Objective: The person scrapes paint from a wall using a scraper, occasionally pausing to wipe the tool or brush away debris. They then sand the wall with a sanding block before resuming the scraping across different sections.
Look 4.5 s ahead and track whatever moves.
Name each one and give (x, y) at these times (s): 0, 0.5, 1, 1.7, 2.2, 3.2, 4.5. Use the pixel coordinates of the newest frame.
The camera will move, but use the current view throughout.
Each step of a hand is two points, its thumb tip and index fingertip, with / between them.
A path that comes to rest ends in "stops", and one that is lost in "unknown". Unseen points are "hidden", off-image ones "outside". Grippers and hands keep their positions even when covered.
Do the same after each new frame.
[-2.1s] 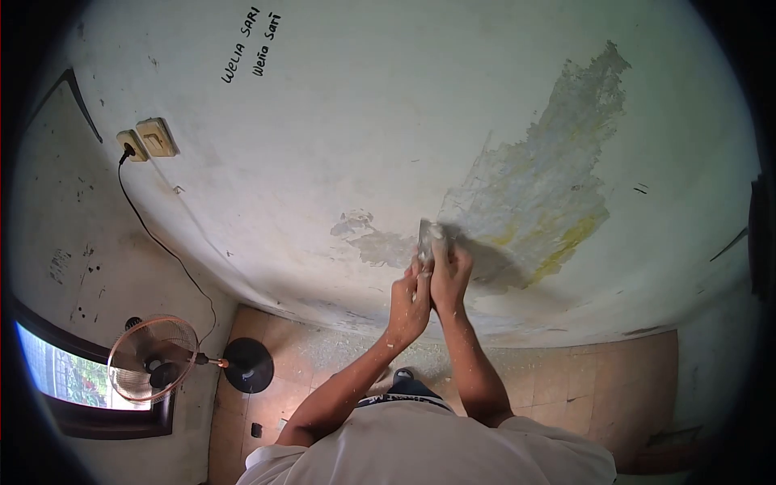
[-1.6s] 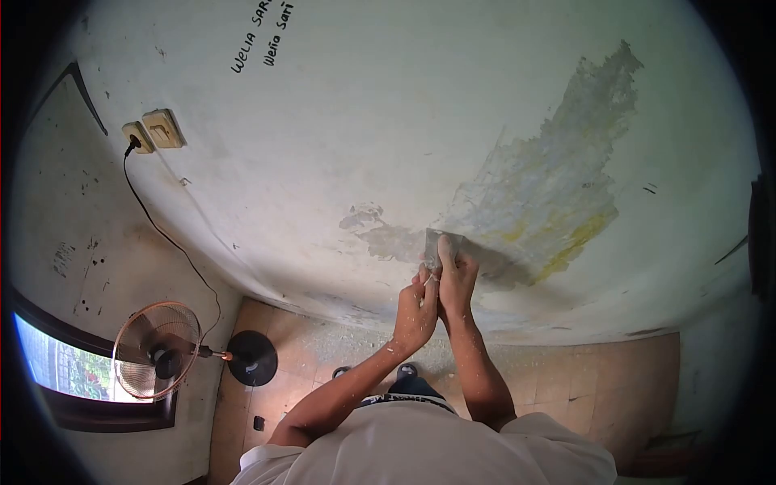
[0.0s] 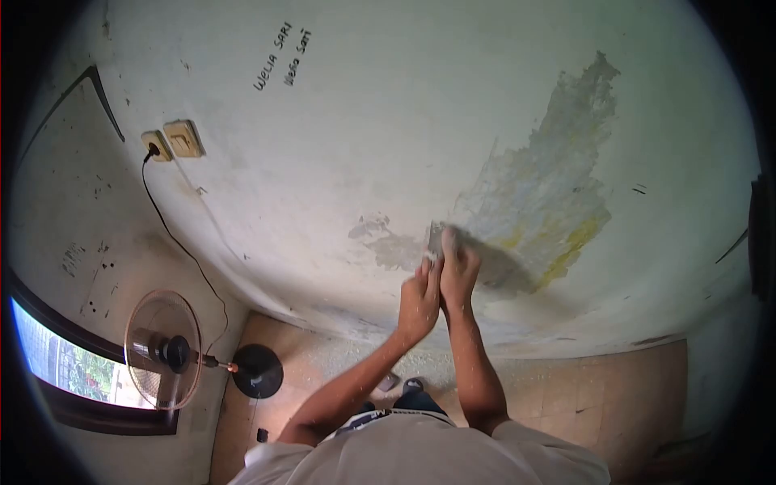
metal paint scraper: (434, 245) (445, 222) (462, 212) (486, 184) (476, 194) (349, 327) (381, 385)
left hand: (436, 261)/(439, 283) (443, 247)/(446, 259) (465, 233)/(460, 242) (484, 210)/(484, 227) (473, 223)/(475, 250) (350, 342)/(341, 325) (390, 388)/(397, 388)
right hand: (451, 232)/(430, 251) (460, 211)/(442, 232) (478, 194)/(458, 211) (504, 159)/(480, 176) (496, 175)/(471, 194) (431, 349)/(439, 349) (456, 385)/(450, 380)

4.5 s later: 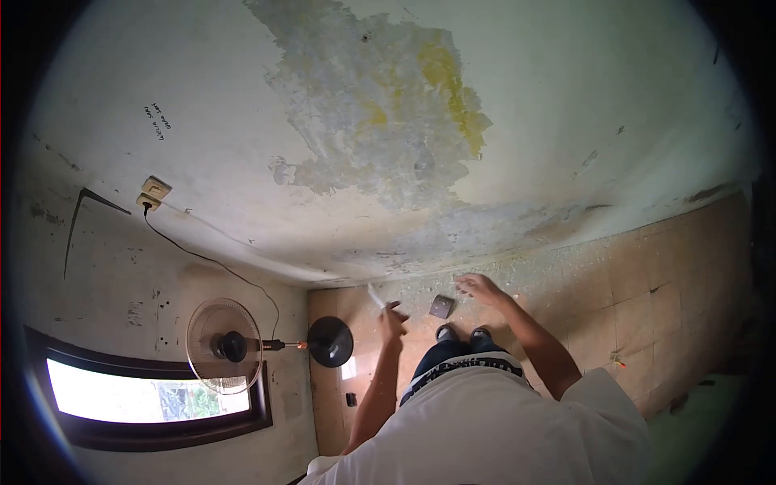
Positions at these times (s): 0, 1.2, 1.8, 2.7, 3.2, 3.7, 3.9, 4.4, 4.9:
metal paint scraper: (381, 303) (388, 203) (358, 206) (375, 205) (373, 209) (377, 204) (369, 202) stops
left hand: (389, 303)/(400, 303) (394, 214)/(374, 201) (372, 215)/(352, 208) (388, 216)/(370, 206) (375, 219)/(361, 205) (381, 215)/(364, 202) (383, 216)/(364, 201) (382, 222)/(366, 204) (378, 221)/(359, 199)
right hand: (460, 284)/(455, 281) (401, 212)/(394, 204) (368, 215)/(365, 206) (384, 213)/(378, 202) (385, 219)/(383, 208) (387, 220)/(386, 207) (382, 212)/(376, 200) (375, 215)/(373, 201) (373, 213)/(373, 199)

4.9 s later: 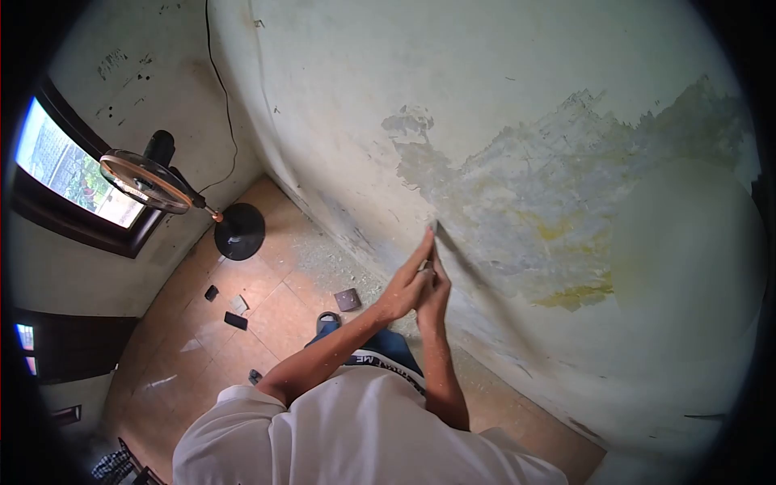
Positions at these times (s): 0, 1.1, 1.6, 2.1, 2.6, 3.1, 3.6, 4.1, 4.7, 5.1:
metal paint scraper: (433, 242) (410, 210) (403, 207) (438, 234) (427, 214) (420, 208) (420, 209) (425, 224) (447, 322) (494, 304)
left hand: (426, 275)/(431, 234) (415, 241)/(410, 201) (405, 239)/(401, 197) (435, 270)/(432, 223) (424, 252)/(416, 206) (416, 250)/(416, 202) (404, 243)/(409, 197) (420, 264)/(428, 219) (430, 333)/(440, 320) (479, 317)/(495, 299)
right hand: (428, 261)/(436, 241) (412, 227)/(416, 206) (401, 227)/(410, 205) (428, 258)/(439, 236) (410, 225)/(414, 203) (412, 230)/(420, 207) (403, 231)/(412, 207) (419, 246)/(430, 225) (444, 323)/(438, 318) (495, 300)/(479, 304)

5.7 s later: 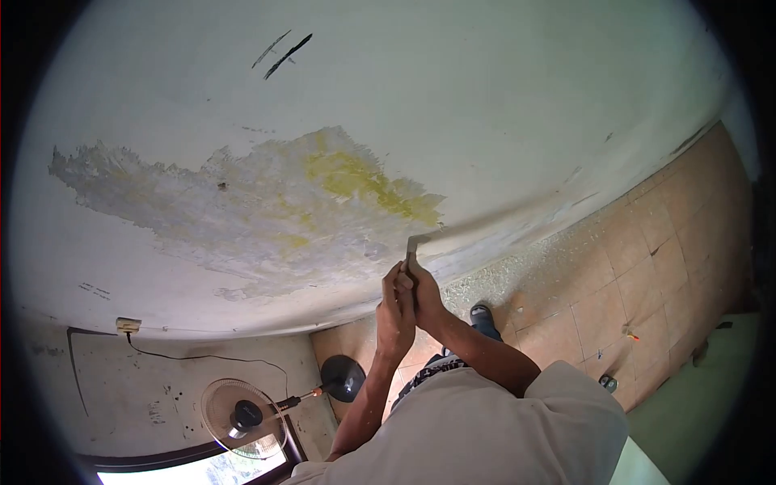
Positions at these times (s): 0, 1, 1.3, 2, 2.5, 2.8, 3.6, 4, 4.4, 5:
metal paint scraper: (410, 257) (429, 244) (408, 260) (446, 239) (435, 252) (437, 242) (471, 213) (406, 296) (430, 291) (453, 248)
left hand: (406, 286)/(401, 263) (415, 272)/(413, 251) (403, 285)/(399, 267) (440, 270)/(433, 249) (428, 276)/(424, 256) (431, 269)/(428, 251) (458, 237)/(456, 216) (402, 316)/(406, 302) (427, 307)/(444, 305) (457, 264)/(462, 265)
right hand: (414, 252)/(407, 273) (433, 239)/(422, 260) (414, 252)/(403, 273) (455, 229)/(444, 251) (444, 238)/(430, 263) (448, 230)/(431, 253) (485, 205)/(467, 225) (514, 340)/(512, 329) (489, 269)/(485, 243) (454, 242)/(439, 258)

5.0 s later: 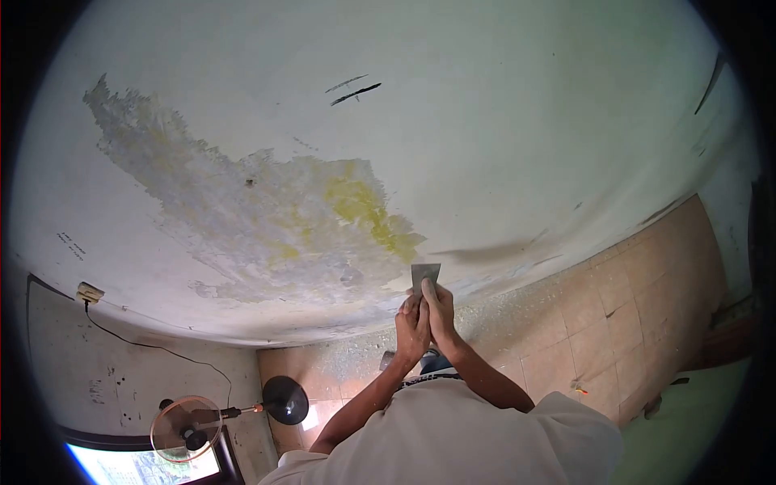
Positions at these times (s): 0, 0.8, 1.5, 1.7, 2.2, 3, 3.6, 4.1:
metal paint scraper: (423, 285) (438, 264) (385, 291) (384, 294) (406, 285) (398, 286) (411, 281) (429, 278)
left hand: (424, 300)/(428, 302) (435, 284)/(435, 288) (383, 310)/(376, 314) (383, 311)/(377, 311) (397, 311)/(389, 311) (394, 312)/(389, 315) (406, 306)/(404, 305) (425, 300)/(424, 298)
right hand: (426, 279)/(410, 292) (442, 258)/(427, 276) (393, 289)/(373, 299) (389, 294)/(374, 301) (407, 284)/(399, 292) (399, 283)/(390, 292) (417, 279)/(402, 289) (440, 271)/(420, 287)

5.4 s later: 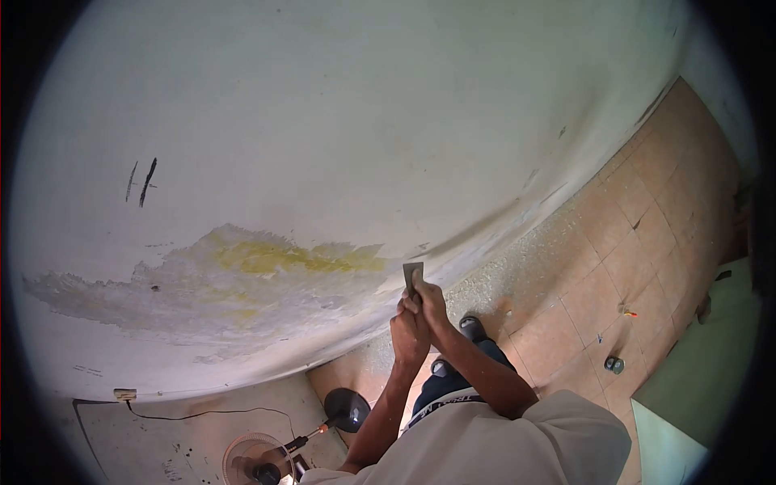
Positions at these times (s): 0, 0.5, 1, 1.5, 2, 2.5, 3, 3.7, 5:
metal paint scraper: (412, 281) (429, 252) (425, 262) (425, 262) (443, 241) (410, 274) (413, 269) (410, 273) (403, 275)
left hand: (419, 299)/(419, 293) (435, 278)/(433, 279) (431, 288)/(432, 289) (433, 287)/(432, 286) (446, 270)/(446, 269) (423, 291)/(430, 285) (424, 289)/(431, 283) (421, 291)/(429, 285) (407, 293)/(414, 290)
right hand: (417, 270)/(405, 294) (436, 241)/(421, 267) (430, 250)/(418, 279) (433, 249)/(420, 279) (450, 227)/(435, 261) (408, 265)/(408, 290) (406, 259)/(409, 287) (407, 261)/(409, 289) (399, 265)/(399, 294)

